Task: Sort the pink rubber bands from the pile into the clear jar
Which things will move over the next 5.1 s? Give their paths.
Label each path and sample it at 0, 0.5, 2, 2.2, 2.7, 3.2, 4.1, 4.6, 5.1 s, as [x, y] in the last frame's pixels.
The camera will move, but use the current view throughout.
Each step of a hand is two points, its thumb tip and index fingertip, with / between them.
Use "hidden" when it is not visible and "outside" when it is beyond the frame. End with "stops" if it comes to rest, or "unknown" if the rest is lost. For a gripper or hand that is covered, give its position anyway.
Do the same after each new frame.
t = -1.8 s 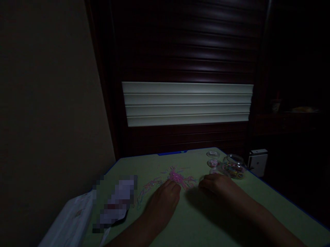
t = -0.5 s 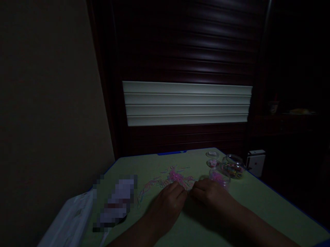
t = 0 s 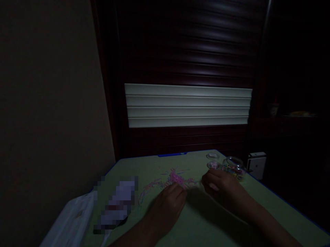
small rubber band: hidden hidden hidden hidden hidden hidden [191, 192] [192, 191] [209, 171]
left hand: [185, 197]/[186, 204] [186, 196]/[185, 203] [166, 190]/[170, 194] [166, 192]/[171, 195] [166, 192]/[172, 195] [166, 189]/[172, 191] [186, 199]/[190, 197] [186, 200]/[189, 198] [184, 197]/[186, 198]
right hand: [208, 182]/[205, 187] [223, 173]/[221, 177] [204, 192]/[203, 199] [204, 193]/[202, 199] [203, 194]/[203, 200] [203, 193]/[203, 200] [200, 195]/[199, 198] [202, 192]/[200, 199] [219, 174]/[213, 175]

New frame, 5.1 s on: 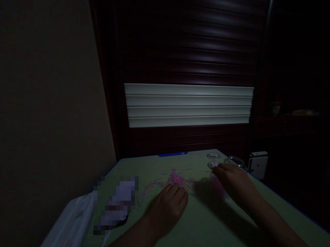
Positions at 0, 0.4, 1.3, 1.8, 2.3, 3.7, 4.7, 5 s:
left hand: [185, 198]/[187, 198] [184, 197]/[186, 198] [181, 196]/[183, 198] [170, 189]/[173, 193] [172, 191]/[175, 198] [177, 194]/[183, 195] [186, 199]/[189, 200] [186, 200]/[189, 201]
right hand: [220, 174]/[213, 175] [228, 172]/[221, 174] [217, 174]/[211, 176] [205, 192]/[201, 198] [206, 191]/[203, 198] [205, 191]/[204, 199] [201, 198]/[199, 199] [199, 197]/[198, 199]

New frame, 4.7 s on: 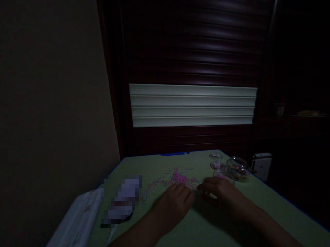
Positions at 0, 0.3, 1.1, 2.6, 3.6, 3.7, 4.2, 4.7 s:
right hand: [203, 197]/[201, 198] [201, 195]/[201, 198] [205, 195]/[205, 202] [206, 197]/[203, 203] [223, 175]/[215, 173] [226, 174]/[216, 170] [231, 173]/[221, 170] [225, 174]/[218, 173]

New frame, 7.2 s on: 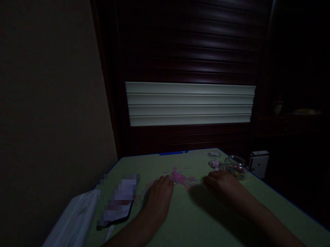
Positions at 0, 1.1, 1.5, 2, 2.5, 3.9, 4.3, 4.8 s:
left hand: [165, 189]/[171, 188] [185, 195]/[187, 196] [188, 198]/[190, 198] [189, 198]/[190, 198] [188, 199]/[191, 198] [187, 198]/[189, 199] [186, 197]/[187, 199] [179, 191]/[181, 194]
right hand: [208, 182]/[209, 187] [204, 189]/[200, 192] [203, 195]/[200, 199] [203, 193]/[200, 198] [205, 194]/[200, 198] [231, 172]/[221, 171] [232, 172]/[222, 172] [205, 182]/[201, 185]

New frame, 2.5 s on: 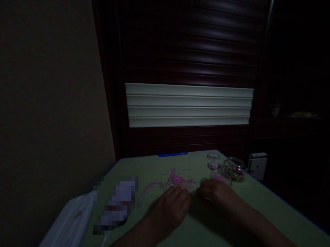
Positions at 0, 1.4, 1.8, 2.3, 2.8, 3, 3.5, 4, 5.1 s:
left hand: [187, 202]/[190, 201] [186, 201]/[188, 202] [185, 200]/[186, 202] [178, 193]/[179, 196] [169, 190]/[171, 193] [169, 193]/[172, 194] [160, 189]/[162, 193] [156, 198]/[162, 197] [181, 201]/[184, 204]
right hand: [203, 197]/[199, 201] [230, 175]/[220, 173] [231, 175]/[221, 174] [204, 184]/[200, 188] [194, 191]/[190, 193] [196, 195]/[189, 197] [198, 193]/[189, 194] [200, 196]/[191, 198] [199, 189]/[190, 188]

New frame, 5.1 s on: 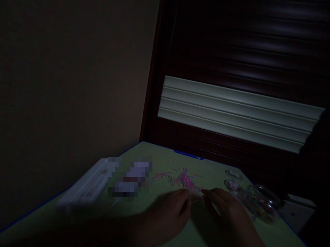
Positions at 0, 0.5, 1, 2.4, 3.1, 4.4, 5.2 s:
left hand: [187, 205]/[189, 209] [191, 206]/[192, 212] [192, 208]/[194, 214] [192, 209]/[191, 216] [192, 210]/[192, 217] [159, 175]/[164, 177] [161, 173]/[165, 175]
right hand: [210, 202]/[200, 196] [205, 207]/[196, 205] [208, 215]/[200, 215] [244, 193]/[238, 200] [238, 191]/[232, 196] [206, 209]/[201, 216] [210, 213]/[201, 214]

